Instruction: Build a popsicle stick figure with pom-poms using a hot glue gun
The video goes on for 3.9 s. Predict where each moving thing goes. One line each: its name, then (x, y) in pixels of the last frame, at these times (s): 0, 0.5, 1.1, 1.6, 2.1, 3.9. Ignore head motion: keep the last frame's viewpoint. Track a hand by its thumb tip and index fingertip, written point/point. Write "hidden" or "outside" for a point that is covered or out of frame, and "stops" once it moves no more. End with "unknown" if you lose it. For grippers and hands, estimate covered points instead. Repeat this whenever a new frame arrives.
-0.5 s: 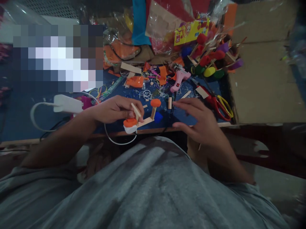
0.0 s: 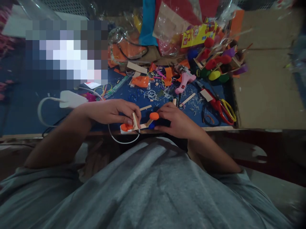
popsicle stick model with orange, blue and white parts: (143, 124) (144, 114) (146, 107) (146, 106) (146, 100) (148, 101)
left hand: (136, 127)/(138, 130) (133, 115)/(139, 116) (142, 111)/(139, 107) (144, 108)/(140, 105) (144, 99)/(138, 98) (142, 90)/(144, 84)
right hand: (153, 129)/(151, 121) (157, 118)/(154, 113) (160, 111)/(158, 106) (155, 112)/(155, 105) (175, 91)/(174, 88) unknown

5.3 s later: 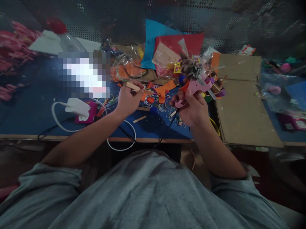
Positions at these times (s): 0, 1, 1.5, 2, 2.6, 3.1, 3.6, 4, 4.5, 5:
pink hot glue gun: (196, 85) (183, 107) (171, 107) (169, 109) (175, 107) (173, 109) (174, 109) (174, 109) (182, 107) (187, 108)
wide wooden craft stick: (136, 88) (125, 82) (117, 93) (121, 98) (121, 100) (128, 104) (127, 103) (126, 106) (116, 108) (120, 108)
left hand: (142, 91)/(142, 89) (132, 79)/(128, 82) (122, 87)/(124, 92) (130, 96)/(124, 105) (129, 100)/(125, 104) (149, 106)/(145, 102) (148, 106)/(145, 101) (145, 105)/(143, 104) (131, 103)/(131, 102) (131, 108)/(129, 106)
right hand: (186, 91)/(184, 90) (170, 120)/(172, 111) (161, 122)/(162, 122) (160, 121)/(159, 118) (170, 119)/(165, 115) (172, 123)/(164, 120) (172, 123)/(165, 120) (172, 123)/(165, 119) (174, 121)/(172, 117) (177, 117)/(180, 121)

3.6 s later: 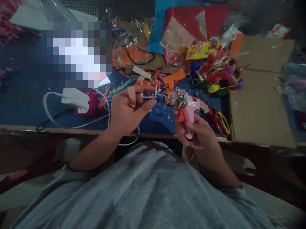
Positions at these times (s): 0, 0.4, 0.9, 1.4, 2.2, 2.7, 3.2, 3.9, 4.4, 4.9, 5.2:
popsicle stick model with orange, blue and white parts: (150, 95) (150, 95) (150, 95) (150, 95) (150, 95) (150, 95) (150, 95) (157, 106) (158, 108) (157, 106) (154, 103)
pink hot glue gun: (189, 105) (190, 105) (198, 102) (202, 103) (198, 87) (222, 85) (212, 102) (196, 113) (178, 118) stops
wide wooden craft stick: (132, 96) (130, 99) (118, 101) (123, 100) (131, 95) (130, 78) (136, 74) (132, 105) (132, 123) (127, 111) (128, 98)
left hand: (157, 100)/(154, 93) (153, 99)/(151, 97) (136, 95)/(135, 93) (136, 100)/(133, 98) (140, 98)/(136, 97) (139, 89)/(135, 84) (140, 81)/(140, 79) (146, 101)/(147, 100) (145, 115)/(149, 113) (147, 114)/(143, 105) (142, 105)/(136, 96)
right hand: (187, 123)/(176, 116) (186, 122)/(176, 115) (188, 119)/(183, 113) (189, 113)/(191, 117) (186, 98)/(193, 100) (204, 94)/(205, 97) (200, 108)/(195, 112) (189, 116)/(179, 120) (171, 125)/(168, 128) stops

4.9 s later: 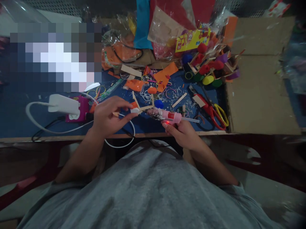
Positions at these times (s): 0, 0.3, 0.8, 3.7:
popsicle stick model with orange, blue and white parts: (145, 106) (144, 103) (145, 105) (139, 103)
pink hot glue gun: (168, 116) (170, 115) (174, 116) (160, 114)
wide wooden craft stick: (116, 114) (118, 100) (126, 103) (118, 101)
left hand: (138, 115)/(132, 107) (134, 106)/(127, 97) (137, 111)/(132, 103) (135, 111)/(130, 95)
right hand: (162, 123)/(163, 130) (164, 123)/(163, 129) (166, 124)/(161, 121) (152, 123)/(148, 120)

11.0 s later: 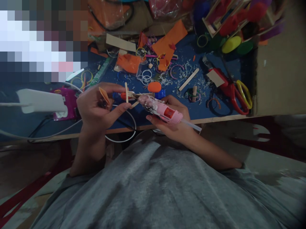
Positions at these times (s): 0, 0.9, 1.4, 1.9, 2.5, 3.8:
right hand: (148, 116)/(154, 118) (149, 114)/(154, 117) (152, 116)/(155, 119) stops

